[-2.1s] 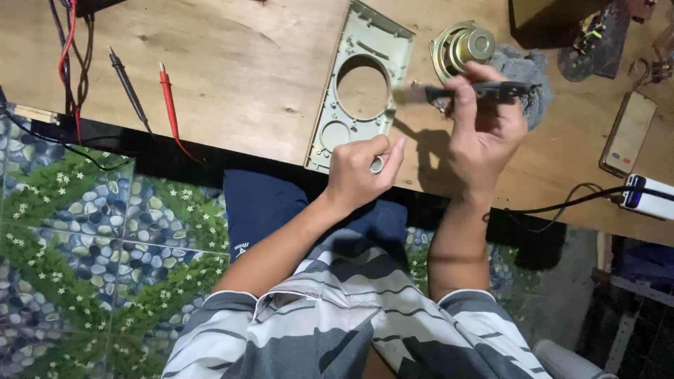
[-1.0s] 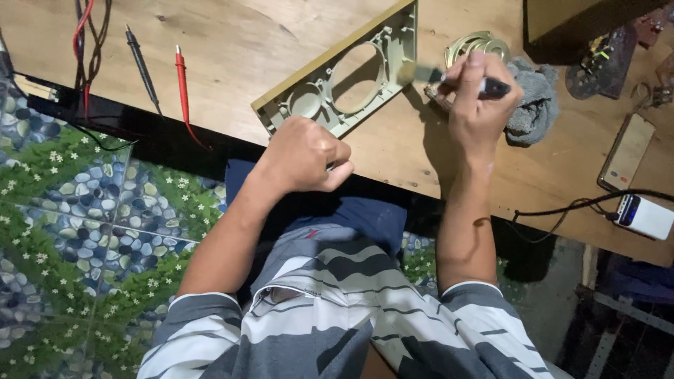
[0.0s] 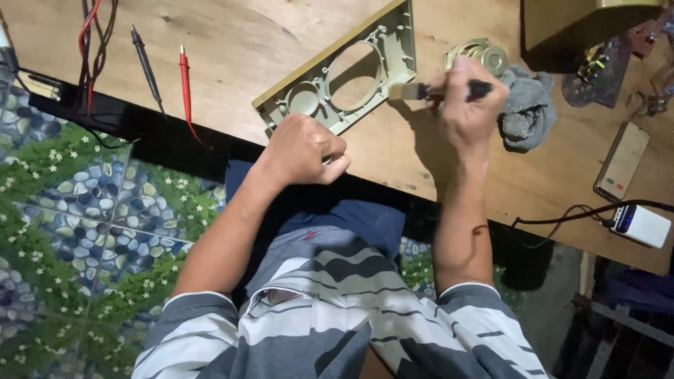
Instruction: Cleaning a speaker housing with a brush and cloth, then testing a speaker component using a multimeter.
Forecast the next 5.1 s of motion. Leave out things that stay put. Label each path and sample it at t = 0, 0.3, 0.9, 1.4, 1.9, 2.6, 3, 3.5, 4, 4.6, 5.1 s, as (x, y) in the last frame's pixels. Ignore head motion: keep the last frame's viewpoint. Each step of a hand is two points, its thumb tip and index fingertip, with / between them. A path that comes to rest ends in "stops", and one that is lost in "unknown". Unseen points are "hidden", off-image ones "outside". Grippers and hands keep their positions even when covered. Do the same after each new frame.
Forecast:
paintbrush with black handle: (440, 92) (431, 94) (395, 97) (375, 128) (429, 68) (443, 50) (434, 80) (438, 89) (411, 130) (400, 135) (415, 133)
left hand: (339, 152)/(313, 160) (338, 151)/(313, 158) (343, 151)/(318, 160) (346, 150)/(323, 159) (344, 151)/(319, 162) (348, 150)/(322, 167) (351, 152)/(328, 169) (355, 145)/(329, 167) (365, 156)/(341, 165) stops
right hand: (457, 65)/(438, 89) (447, 71)/(426, 89) (416, 104)/(389, 102) (386, 105)/(376, 134) (448, 80)/(424, 80) (462, 57)/(445, 63) (452, 53)/(431, 77) (476, 74)/(447, 90) (439, 90)/(414, 126) (392, 143)/(400, 130) (419, 108)/(415, 133)

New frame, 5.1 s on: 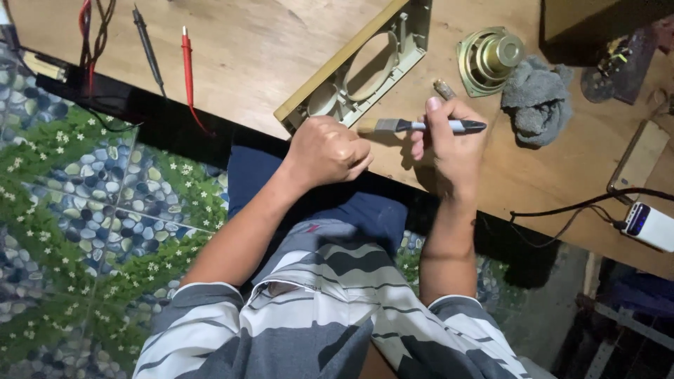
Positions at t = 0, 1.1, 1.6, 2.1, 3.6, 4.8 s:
paintbrush with black handle: (423, 125) (413, 124) (453, 97) (418, 121) (459, 57) (432, 86)
right hand: (429, 99)/(423, 125) (416, 104)/(416, 127) (468, 84)/(455, 101) (424, 101)/(419, 122) (465, 49)/(456, 59) (440, 65)/(435, 88)

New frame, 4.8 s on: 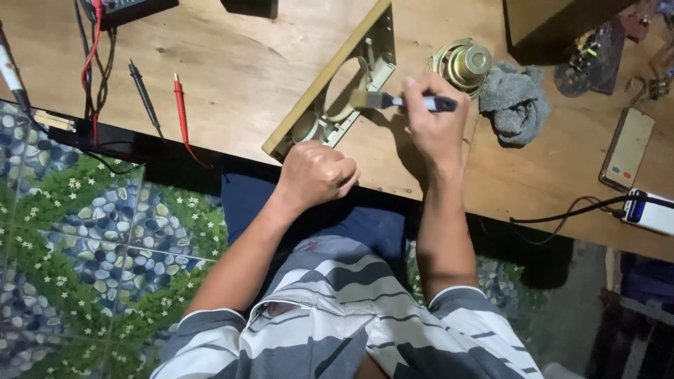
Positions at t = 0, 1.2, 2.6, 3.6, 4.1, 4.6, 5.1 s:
beige plastic speaker front panel: (333, 87) (298, 98) (349, 107) (325, 98) (325, 93) (326, 95) (337, 96)
paintbrush with black handle: (403, 102) (360, 144) (371, 157) (374, 157) (368, 182) (371, 186) (428, 139)
left hand: (353, 159)/(332, 182) (344, 162)/(336, 177) (331, 171)/(320, 136) (315, 139)/(312, 109) (316, 137)/(308, 104) (313, 140)/(311, 102) (322, 144)/(328, 110)
right hand: (408, 83)/(406, 104) (361, 136)/(365, 149) (358, 138)/(369, 157) (379, 140)/(380, 156) (366, 165)/(365, 184) (373, 179)/(374, 187) (432, 129)/(437, 136)

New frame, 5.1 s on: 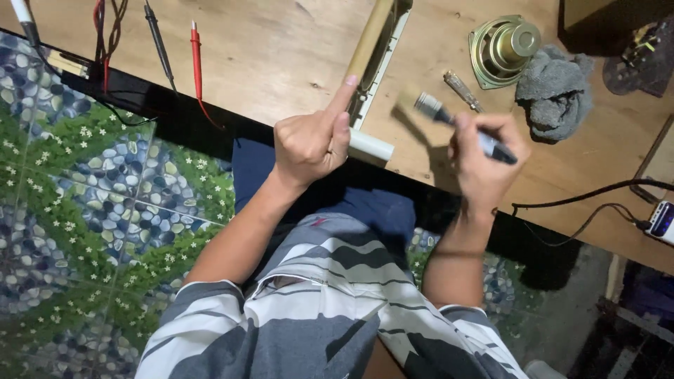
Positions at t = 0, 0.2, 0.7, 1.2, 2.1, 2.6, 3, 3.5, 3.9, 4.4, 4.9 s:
paintbrush with black handle: (456, 124) (439, 82) (407, 116) (390, 125) (409, 108) (396, 109) (411, 115) (402, 106) (408, 120) (403, 111) (417, 112)
left hand: (343, 117)/(354, 79) (336, 109)/(350, 71) (320, 106)/(329, 73) (306, 101)/(318, 72) (309, 106)/(322, 77) stops
right hand: (462, 114)/(466, 123) (464, 85)/(447, 86) (410, 118)/(419, 120) (404, 117)/(394, 124) (434, 103)/(426, 114) (411, 100)/(400, 112) (432, 95)/(411, 111) (416, 102)/(398, 107) (425, 101)/(401, 118) (418, 101)/(394, 109) (434, 103)/(415, 107)

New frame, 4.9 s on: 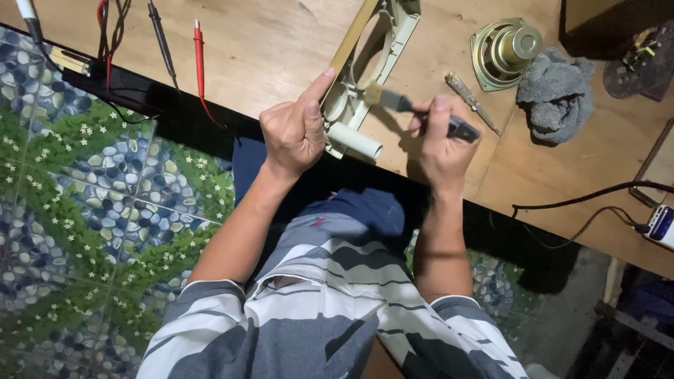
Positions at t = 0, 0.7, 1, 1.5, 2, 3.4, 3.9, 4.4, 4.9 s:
paintbrush with black handle: (420, 113) (450, 69) (455, 42) (470, 11) (447, 21) (391, 109) (421, 88) (403, 116) (415, 110)
right hand: (438, 104)/(419, 108) (474, 46)/(444, 61) (480, 18)/(456, 29) (481, 2)/(459, 6) (459, 1)/(434, 15) (407, 81)/(377, 106) (449, 75)/(416, 82) (406, 108)/(391, 112) (418, 109)/(409, 113)

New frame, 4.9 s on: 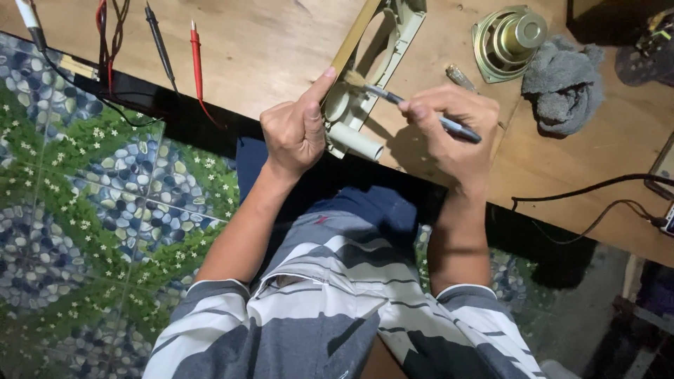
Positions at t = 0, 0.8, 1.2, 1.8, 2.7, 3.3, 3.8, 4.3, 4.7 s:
paintbrush with black handle: (412, 107) (415, 124) (434, 103) (450, 73) (456, 65) (435, 96) (404, 146) (473, 104) (473, 104)
crumpled gray cloth: (562, 86) (562, 86) (562, 86) (562, 86) (562, 86) (562, 86) (562, 86) (562, 86) (577, 68)
left hand: (313, 110)/(327, 78) (314, 107)/(328, 77) (313, 108)/(327, 77) (311, 109)/(325, 78) (305, 107)/(320, 80) (301, 113)/(325, 77) (299, 112)/(326, 77) (296, 103)/(311, 74) (325, 111)/(333, 83)
right hand: (414, 107)/(406, 111) (409, 123)/(407, 119) (427, 99)/(431, 98) (452, 65)/(450, 73) (457, 59)/(456, 67) (431, 92)/(428, 96) (393, 146)/(398, 143) (510, 111)/(520, 100) (580, 95)/(595, 77)

